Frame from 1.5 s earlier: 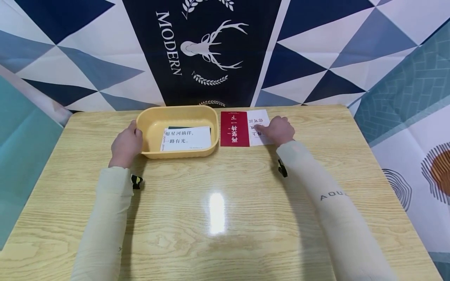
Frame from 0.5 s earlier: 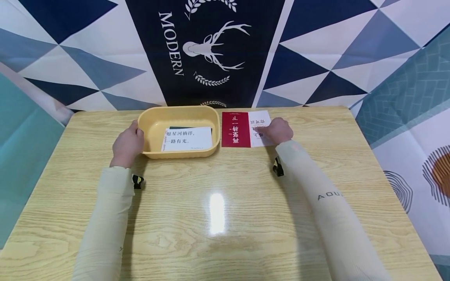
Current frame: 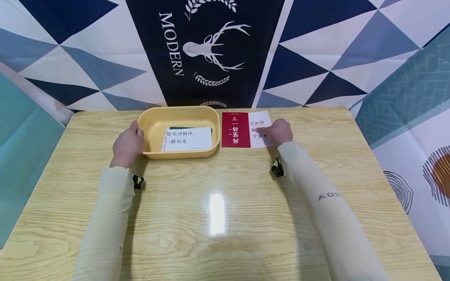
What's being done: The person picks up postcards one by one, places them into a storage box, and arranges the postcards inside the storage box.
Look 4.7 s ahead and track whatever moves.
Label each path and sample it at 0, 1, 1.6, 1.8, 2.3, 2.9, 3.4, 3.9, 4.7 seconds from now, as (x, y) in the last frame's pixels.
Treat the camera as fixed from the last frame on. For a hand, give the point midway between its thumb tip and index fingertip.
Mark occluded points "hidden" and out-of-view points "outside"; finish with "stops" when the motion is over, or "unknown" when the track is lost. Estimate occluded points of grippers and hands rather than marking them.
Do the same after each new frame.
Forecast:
white postcard with red text: (262, 129) (269, 128) (273, 128) (274, 129) (271, 127) (267, 128) (263, 126) (256, 124) (245, 124)
right hand: (271, 132) (290, 123) (294, 122) (294, 121) (290, 118) (284, 117) (279, 114) (270, 112) (257, 111)

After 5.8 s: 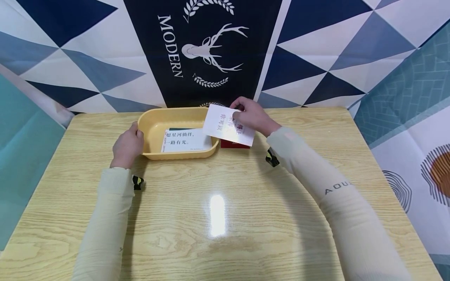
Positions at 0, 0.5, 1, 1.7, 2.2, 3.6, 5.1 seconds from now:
white postcard with red text: (229, 125) (221, 125) (214, 125) (202, 126) (196, 126) (188, 129) (187, 137)
right hand: (240, 112) (231, 111) (222, 112) (210, 111) (203, 111) (194, 115) (191, 125)

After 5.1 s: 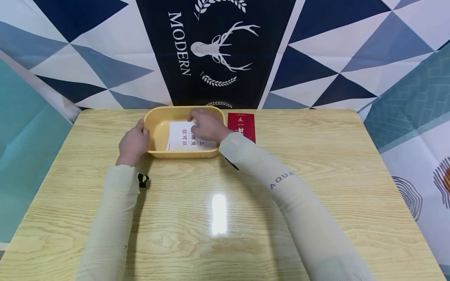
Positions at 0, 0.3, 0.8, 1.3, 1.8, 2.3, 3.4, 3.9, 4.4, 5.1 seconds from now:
right hand: (198, 124) (197, 127) (197, 128) (197, 130) (199, 131) (204, 126) (234, 108) (248, 111) (257, 115) (257, 126)

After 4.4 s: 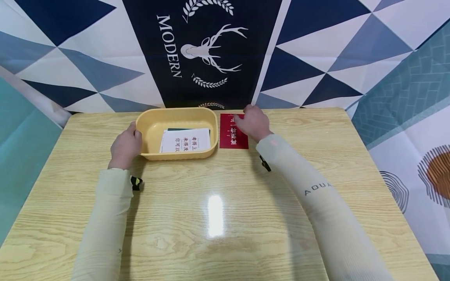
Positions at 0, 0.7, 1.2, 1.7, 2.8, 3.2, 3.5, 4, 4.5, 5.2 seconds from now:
red postcard with white text: (233, 131) (233, 131) (233, 131) (233, 131) (235, 131) (234, 132) (234, 133) (235, 131) (242, 129) (244, 122)
right hand: (248, 116) (249, 126) (246, 131) (243, 132) (246, 130) (246, 129) (247, 128) (249, 124) (259, 115) (257, 107)

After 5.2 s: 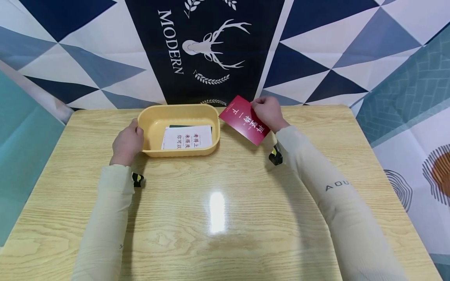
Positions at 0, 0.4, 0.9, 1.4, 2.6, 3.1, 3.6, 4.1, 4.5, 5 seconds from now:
red postcard with white text: (246, 120) (243, 120) (236, 120) (228, 121) (211, 122) (204, 123) (199, 124) (197, 125) (193, 127) (189, 127)
right hand: (260, 104) (254, 103) (245, 101) (234, 102) (211, 104) (205, 105) (199, 106) (196, 107) (192, 110) (189, 109)

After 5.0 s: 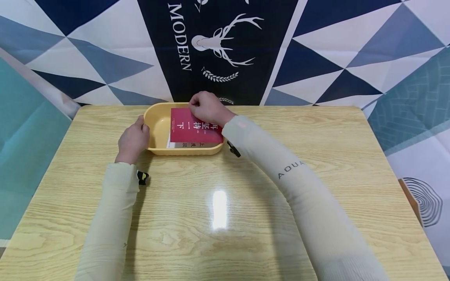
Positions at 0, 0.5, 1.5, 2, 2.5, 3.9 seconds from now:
red postcard with white text: (196, 126) (193, 125) (193, 132) (194, 133) stops
right hand: (196, 107) (194, 108) (193, 117) (195, 119) (195, 123) (198, 123)

